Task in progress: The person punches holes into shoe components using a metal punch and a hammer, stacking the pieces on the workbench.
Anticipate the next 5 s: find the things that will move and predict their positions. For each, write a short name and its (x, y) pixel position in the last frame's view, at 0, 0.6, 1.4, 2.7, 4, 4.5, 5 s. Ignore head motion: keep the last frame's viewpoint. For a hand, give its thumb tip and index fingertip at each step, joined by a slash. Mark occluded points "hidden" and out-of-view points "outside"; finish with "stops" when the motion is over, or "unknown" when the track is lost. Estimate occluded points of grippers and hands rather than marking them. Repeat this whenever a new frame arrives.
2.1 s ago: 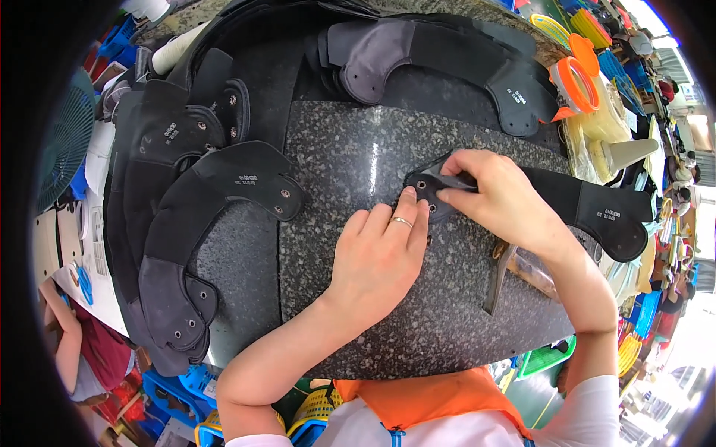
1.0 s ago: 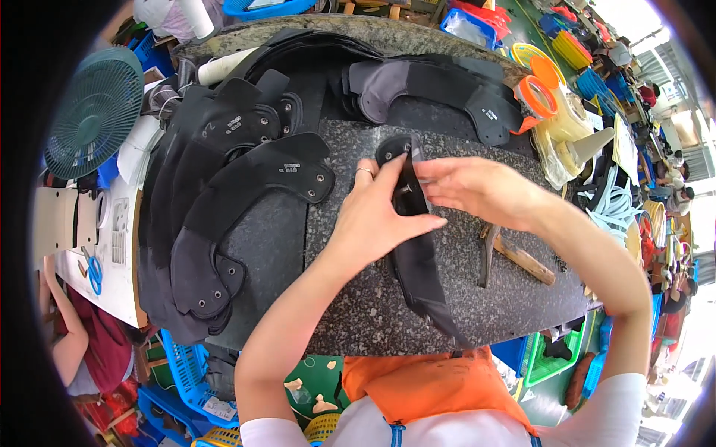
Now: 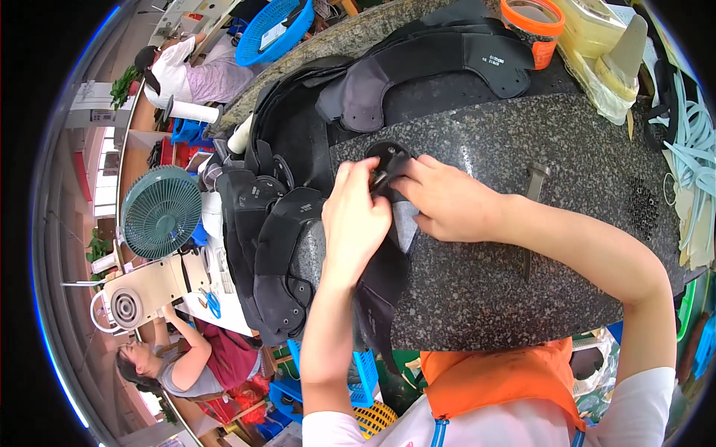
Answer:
curved black shoe piece: (387, 268) (371, 251) (403, 240) (405, 234) (455, 259) (426, 269) (425, 261)
left hand: (373, 191)/(374, 166) (379, 151)/(374, 145) (379, 152)/(370, 138) (397, 169)/(401, 163) (386, 165)/(392, 167) (377, 173)/(380, 173) (398, 161)/(398, 156)
right hand: (423, 205)/(408, 191) (429, 193)/(416, 181) (426, 192)/(417, 172) (419, 143)/(414, 142) (423, 177)/(413, 152) (421, 202)/(419, 183) (391, 158)/(407, 105)

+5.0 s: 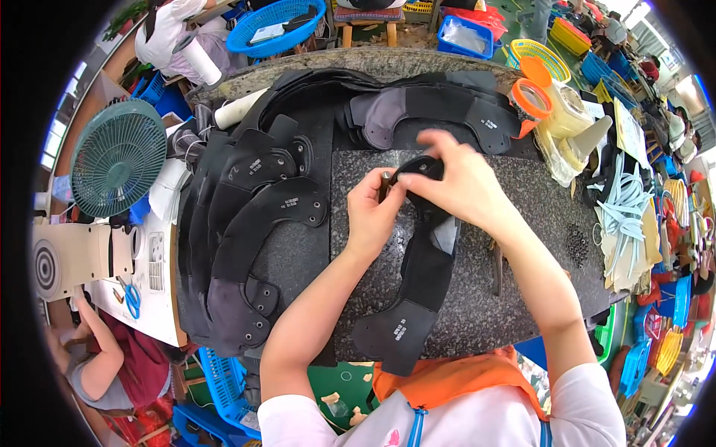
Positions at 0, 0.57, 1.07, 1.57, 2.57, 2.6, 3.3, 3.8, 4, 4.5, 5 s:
wooden-handled hammer: (498, 259) (498, 259) (498, 259) (498, 259) (547, 247) (554, 244) (503, 267) (547, 239) (612, 223) (508, 258) (612, 221)
small metal punch: (385, 183) (385, 179) (394, 196) (422, 221) (466, 260) (467, 246) (448, 235) (465, 238) (471, 239) (460, 216) (483, 228)
curved black shoe piece: (425, 268) (432, 274) (448, 283) (506, 294) (383, 238) (383, 236) (381, 227) stops
left hand: (407, 180)/(408, 177) (413, 183)/(411, 184) (432, 200)/(427, 201) (458, 321)/(469, 325) (469, 272)/(471, 265) (475, 255)/(476, 248) (457, 235)/(455, 233) (468, 247)/(468, 239) (472, 248)/(471, 238) (470, 222)/(471, 217) (479, 233)/(481, 228)
right hand: (412, 175)/(430, 137) (431, 187)/(429, 174) (456, 206)/(456, 189) (497, 272)/(507, 253) (549, 268)/(552, 253) (553, 268)/(557, 254) (517, 290)/(526, 280) (558, 272)/(556, 255) (585, 263)/(585, 237) (519, 281)/(530, 273) (589, 256)/(588, 233)

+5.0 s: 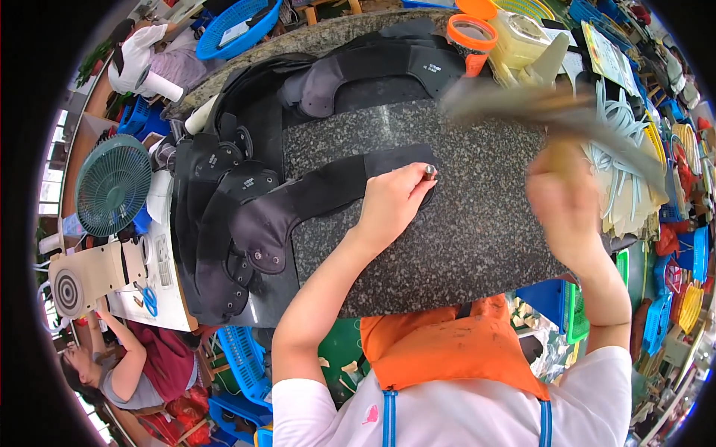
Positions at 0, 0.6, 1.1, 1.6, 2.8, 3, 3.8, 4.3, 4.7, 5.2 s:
wooden-handled hammer: (564, 136) (437, 205) (434, 172) (433, 191) (381, 210) (382, 208) (345, 189) (368, 203) (329, 221) (467, 183)
small metal punch: (430, 172) (360, 164) (337, 179) (315, 195) (298, 220) (296, 217) (299, 209) (323, 212) (287, 192) (283, 210)
curved black shoe piece: (328, 187) (303, 209) (221, 227) stops
curved black shoe piece: (375, 63) (375, 63) (360, 64) (391, 142) (378, 164) (378, 164) (378, 164) (378, 164) (389, 157) (361, 169)
left hand: (426, 178)/(427, 173) (373, 176)/(365, 177) (315, 90)/(314, 95) (322, 192)/(319, 188) (311, 222)/(306, 211) (309, 220)/(305, 208) (320, 217)/(316, 210) (329, 219)/(329, 210) (301, 198)/(303, 198) (299, 208)/(305, 199)
right hand: (531, 180)/(529, 153) (452, 223)/(470, 209) (437, 195)/(447, 190) (439, 213)/(443, 198) (399, 225)/(413, 211) (400, 225)/(414, 210) (375, 210)/(382, 188) (392, 223)/(412, 201) (357, 227)/(373, 210) (479, 203)/(494, 198)

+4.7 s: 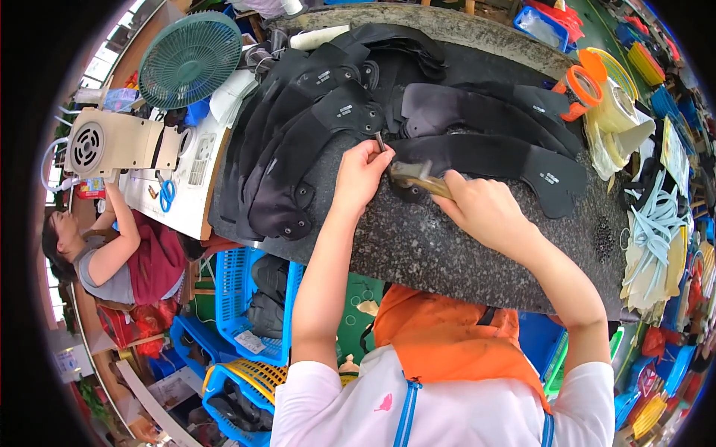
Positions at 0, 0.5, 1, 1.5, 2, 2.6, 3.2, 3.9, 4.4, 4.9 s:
wooden-handled hammer: (425, 182) (543, 206) (551, 220) (696, 222) (564, 228) (678, 236) (532, 216) (600, 193) (614, 136) (614, 121)
small metal punch: (380, 142) (390, 152) (512, 177) (514, 187) (518, 176) (543, 193) (488, 158) (447, 145) (455, 147) (464, 152)
curved black shoe piece: (488, 154) (462, 153) (458, 153) (458, 153) (458, 153) (458, 153) (422, 158) (306, 145) stops
curved black shoe piece: (494, 114) (494, 114) (494, 114) (494, 114) (494, 114) (494, 114) (494, 114) (549, 138) (562, 132) (562, 132)
left hand: (392, 153)/(392, 154) (408, 157)/(416, 152) (520, 187)/(520, 184) (519, 199)/(518, 195) (524, 187)/(523, 183) (539, 199)/(542, 193) (495, 170)/(488, 167) (457, 147)/(461, 144) (460, 155)/(462, 149) (471, 157)/(474, 155)
right hand: (442, 201)/(461, 192) (547, 226)/(559, 228) (557, 243)/(567, 244) (685, 241)/(668, 228) (563, 251)/(575, 252) (647, 244)/(647, 231) (541, 238)/(556, 238) (601, 213)/(606, 197) (598, 169)/(604, 167) (609, 153)/(606, 152)

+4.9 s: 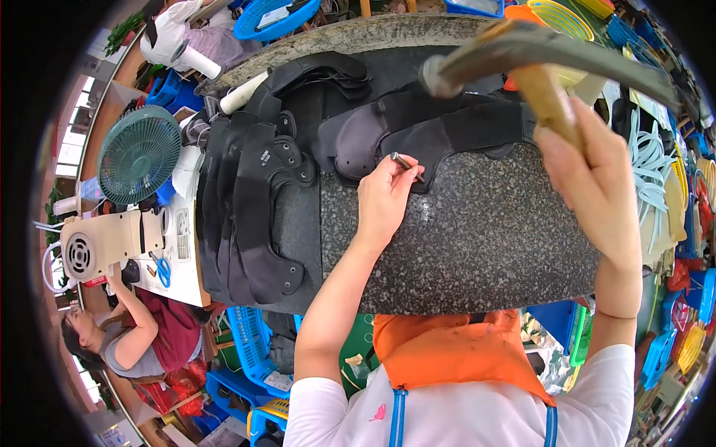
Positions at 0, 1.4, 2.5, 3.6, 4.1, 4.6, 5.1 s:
wooden-handled hammer: (544, 87) (595, 201) (554, 217) (545, 216) (532, 283) stops
small metal punch: (405, 165) (447, 186) (471, 180) hidden (450, 168) hidden hidden
curved black shoe piece: (479, 125) (479, 125) (479, 125) (407, 154) (523, 220) (477, 223) (241, 230)
curved black shoe piece: (405, 110) (405, 110) (405, 110) (405, 110) (405, 110) (405, 110) (428, 103)
curved black shoe piece: (472, 83) (472, 83) (472, 83) (472, 83) (472, 83) (472, 83) (422, 86)
left hand: (413, 168)/(417, 165) (456, 192)/(460, 186) (478, 187)/(481, 184) (450, 212)/(462, 197) (478, 173)/(486, 178) (487, 270)/(489, 228) (294, 179)/(265, 151)
right hand: (546, 132)/(544, 129) (561, 215)/(569, 205) (539, 234)/(554, 231) (535, 227)/(551, 224) (545, 232)/(563, 188) (513, 217)/(503, 189) (493, 121)/(507, 87)

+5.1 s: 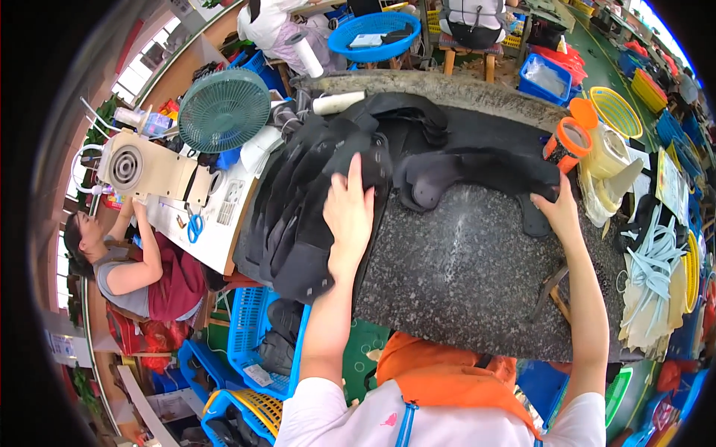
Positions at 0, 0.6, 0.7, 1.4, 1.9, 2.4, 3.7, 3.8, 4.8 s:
wooden-handled hammer: (555, 295) (555, 295) (555, 295) (559, 283) (488, 180) (550, 135) (505, 189) (524, 182) (594, 165)
small metal punch: hidden hidden hidden (435, 197) (442, 199) (448, 200) (464, 192) (464, 193) (488, 211)
curved black shoe piece: (492, 168) (525, 178) (522, 177) (506, 166) (522, 161) (522, 161) (527, 167) (510, 162) (510, 162)
curved black shoe piece: (492, 152) (517, 159) (515, 159) (549, 195) stops
left hand: (370, 191)/(357, 157) (357, 188)/(362, 162) (408, 198)/(414, 183) (439, 203)/(444, 199) (444, 204)/(446, 201) (453, 207)/(455, 202) (472, 200)/(473, 197) (473, 199)/(474, 196) (485, 219)/(487, 212)
right hand: (541, 197)/(559, 171) (577, 203)/(575, 177) (578, 201)/(576, 173) (571, 322)/(576, 296) (498, 211)/(511, 204) (574, 184)/(579, 171) (492, 194)/(488, 206) (507, 192)/(509, 203) (569, 211)/(581, 197)

